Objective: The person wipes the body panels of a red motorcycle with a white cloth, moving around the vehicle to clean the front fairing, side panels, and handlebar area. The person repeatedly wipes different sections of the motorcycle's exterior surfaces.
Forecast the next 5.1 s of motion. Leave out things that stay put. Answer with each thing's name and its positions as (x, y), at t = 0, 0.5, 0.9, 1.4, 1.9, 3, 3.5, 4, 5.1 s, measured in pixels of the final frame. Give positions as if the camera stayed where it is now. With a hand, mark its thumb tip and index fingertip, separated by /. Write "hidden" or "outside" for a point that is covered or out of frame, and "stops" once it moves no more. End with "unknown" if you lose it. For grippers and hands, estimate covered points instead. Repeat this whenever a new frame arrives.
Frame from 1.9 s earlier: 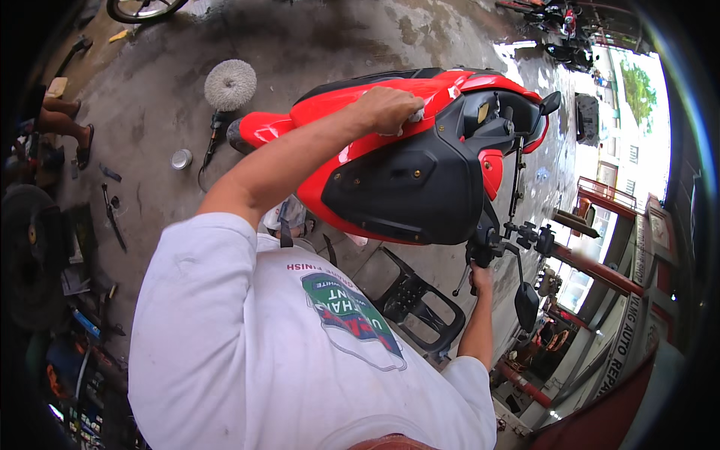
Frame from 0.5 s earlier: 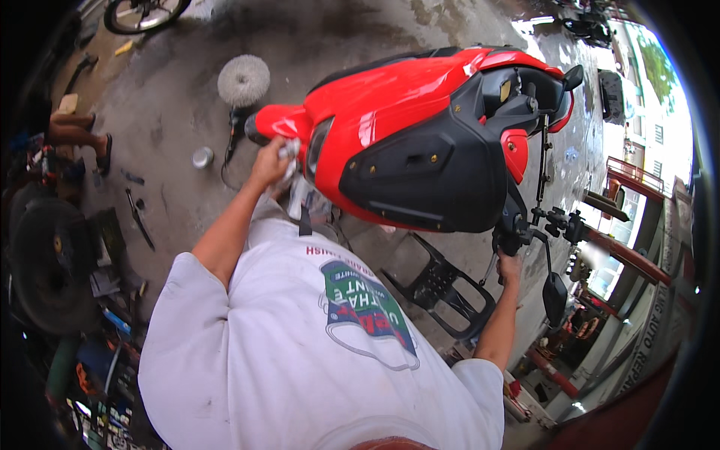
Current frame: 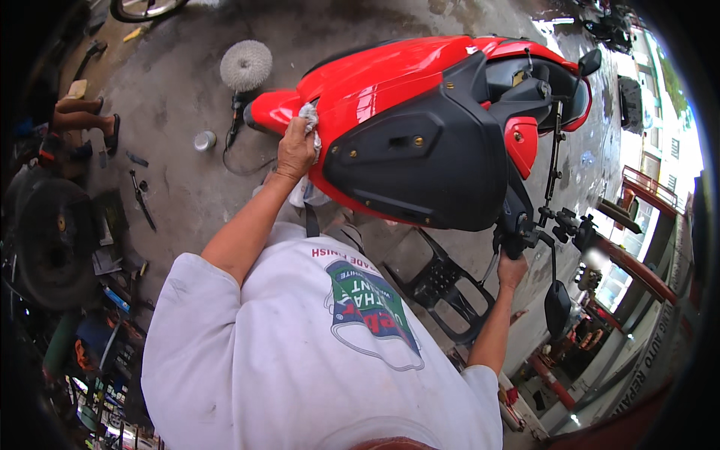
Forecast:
white cloth: (311, 121) (286, 169) (314, 238) (333, 285) (333, 232) (392, 211) (401, 203) (401, 205) (376, 210)
left hand: (311, 130)/(309, 123) (288, 164)/(282, 162) (313, 229)/(305, 228) (331, 279)/(325, 278) (326, 229)/(318, 224) (393, 211)/(385, 206) (403, 207)/(395, 203) (402, 205)/(392, 199) (376, 209)/(372, 205)
right hand: (503, 245)/(508, 249) (492, 236)/(504, 232) (497, 223)/(507, 217) (502, 207)/(510, 202) (504, 196)/(506, 187) (503, 210)/(506, 212) (501, 202)/(504, 206) (501, 208)/(504, 211) (504, 208)/(507, 212)

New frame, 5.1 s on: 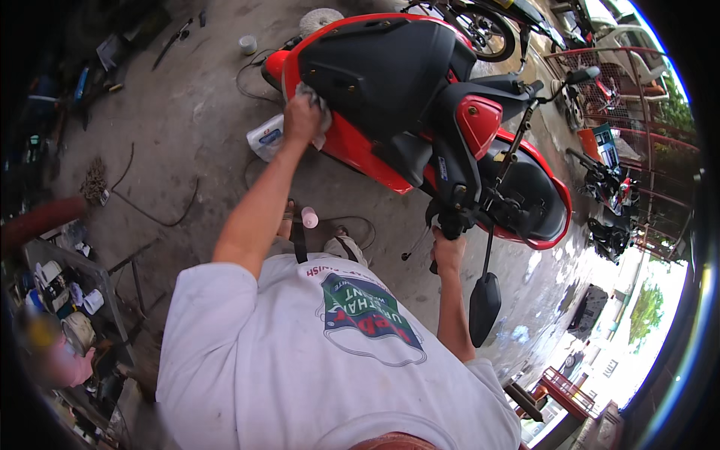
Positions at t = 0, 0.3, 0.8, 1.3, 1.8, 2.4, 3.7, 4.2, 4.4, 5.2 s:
white cloth: (315, 110) (332, 130) (363, 152) (363, 157) (386, 179) (338, 152) (349, 157) (368, 164) (361, 159) (372, 151)
left hand: (317, 108)/(316, 104) (332, 130)/(330, 119) (373, 163)/(369, 155) (366, 158)/(359, 152) (384, 176)/(378, 171) (336, 148)/(328, 142) (343, 150)/(331, 146) (368, 162)/(357, 154) (358, 158)/(347, 151) (370, 151)/(363, 146)
right hand: (435, 227)/(435, 236) (437, 216)/(440, 218) (426, 218)/(428, 215) (526, 155)/(530, 143) (475, 83)/(478, 85) (468, 79)/(470, 80) (468, 80)/(471, 80) (469, 79)/(470, 77) (469, 79)/(471, 77) (474, 75)/(480, 77)

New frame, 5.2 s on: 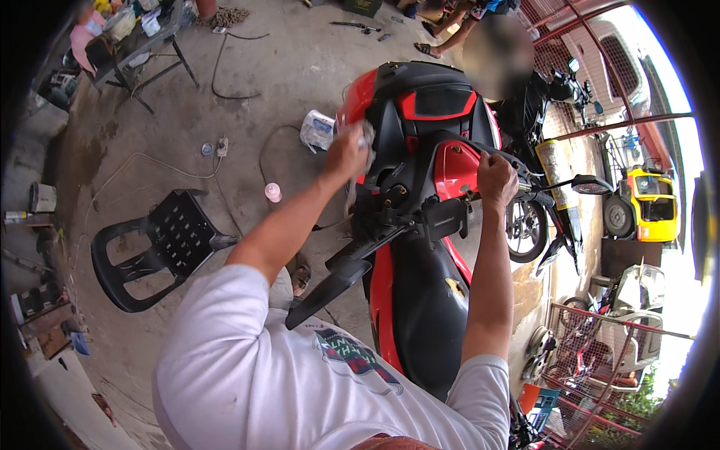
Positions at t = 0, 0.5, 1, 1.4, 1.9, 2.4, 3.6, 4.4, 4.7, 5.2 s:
white cloth: (364, 142) (347, 164) (355, 182) (339, 153) (332, 143) (306, 158) (343, 159) (344, 160) (339, 146) (343, 125)
left hand: (363, 141)/(363, 132) (346, 164)/(343, 158) (353, 178)/(355, 178) (339, 149)/(340, 148) (332, 135)/(335, 140) (306, 146)/(313, 150) (339, 160)/(343, 156) (340, 155)/(345, 153) (337, 143)/(343, 142) (346, 125)/(349, 121)
right hand: (484, 150)/(488, 163) (491, 148)/(496, 163) (513, 170)/(514, 188) (519, 188)/(518, 206) (540, 213)/(536, 222) (525, 204)/(521, 217) (534, 202)/(532, 218) (538, 207)/(534, 219) (538, 202)/(534, 217) (527, 207)/(522, 221)

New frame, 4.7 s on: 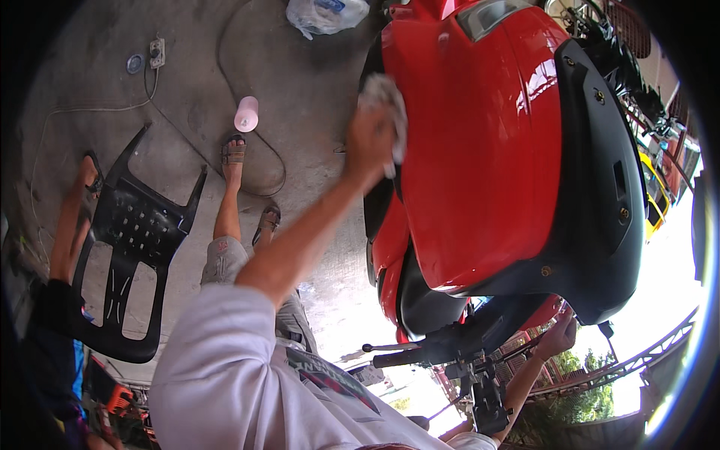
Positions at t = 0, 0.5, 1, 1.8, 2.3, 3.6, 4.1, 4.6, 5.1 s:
white cloth: (387, 110) (409, 80) (423, 31) (413, 21) (432, 42) (510, 5) (523, 8) (495, 1) (426, 20)
left hand: (385, 105)/(396, 102) (414, 83)/(422, 72) (427, 35)/(422, 32) (418, 36)/(416, 46) (448, 53)/(448, 43) (488, 18)/(499, 13) (489, 20)/(503, 13) (484, 13)/(482, 17) (439, 53)/(437, 47)
right hand: (572, 311)/(560, 313) (562, 311)/(551, 315) (556, 293)/(544, 308) (538, 314)/(556, 308) (530, 317)/(543, 314) stops

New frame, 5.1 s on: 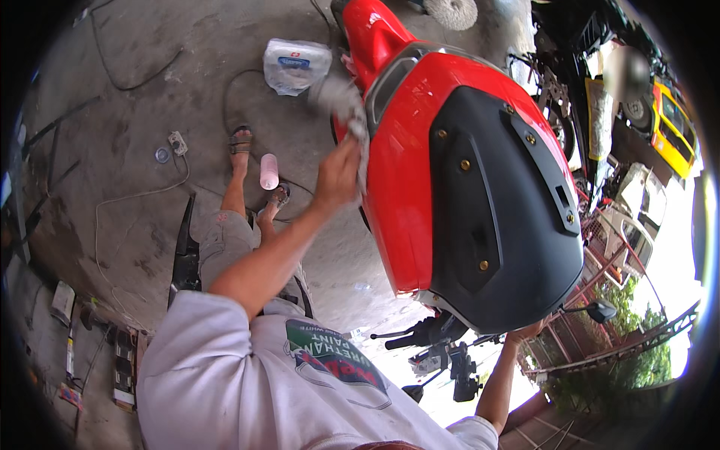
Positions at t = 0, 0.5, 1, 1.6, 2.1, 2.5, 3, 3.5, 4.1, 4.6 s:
white cloth: (345, 109) (383, 210) (367, 132) (377, 172) (363, 141) (360, 131) (395, 183) (393, 169) (380, 134) (395, 124)
left hand: (360, 138)/(363, 125) (403, 222)/(415, 206) (385, 148)/(384, 111) (394, 185)/(382, 140) (382, 154)/(365, 112) (379, 137)/(364, 103) (404, 208)/(412, 193) (410, 175)/(407, 148) (386, 142)/(404, 117) (388, 135)/(412, 112)
right hand: (524, 302)/(541, 295) (531, 290)/(544, 284) (536, 274)/(547, 271) (535, 273)/(546, 270) (537, 272)/(548, 268) (538, 273)/(548, 269) (535, 270)/(546, 267) (537, 269)/(547, 266) (530, 286)/(540, 282) (527, 286)/(539, 282)

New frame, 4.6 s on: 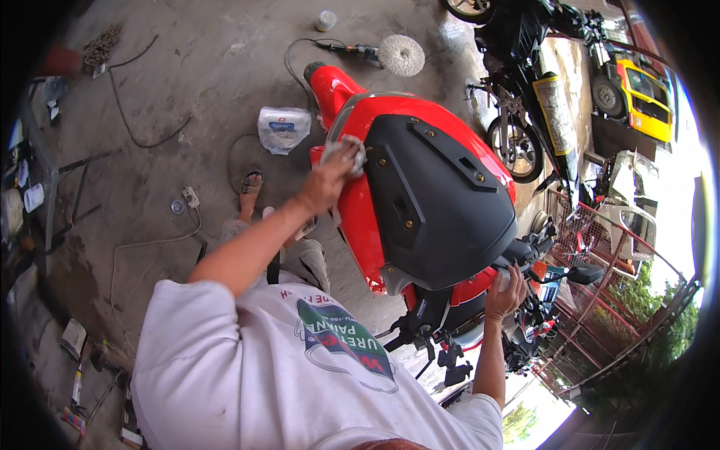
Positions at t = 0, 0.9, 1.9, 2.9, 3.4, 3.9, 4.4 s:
white cloth: (347, 154) (360, 116) (495, 162) (505, 186) (502, 179) stops
left hand: (344, 163)/(357, 143) (357, 127)/(367, 115) (468, 153)/(481, 161) (500, 176)/(500, 183) (499, 172)/(500, 185) stops
right hand: (502, 273)/(512, 266) (504, 270)/(516, 261) (509, 273)/(527, 285) (521, 279)/(525, 294) stops

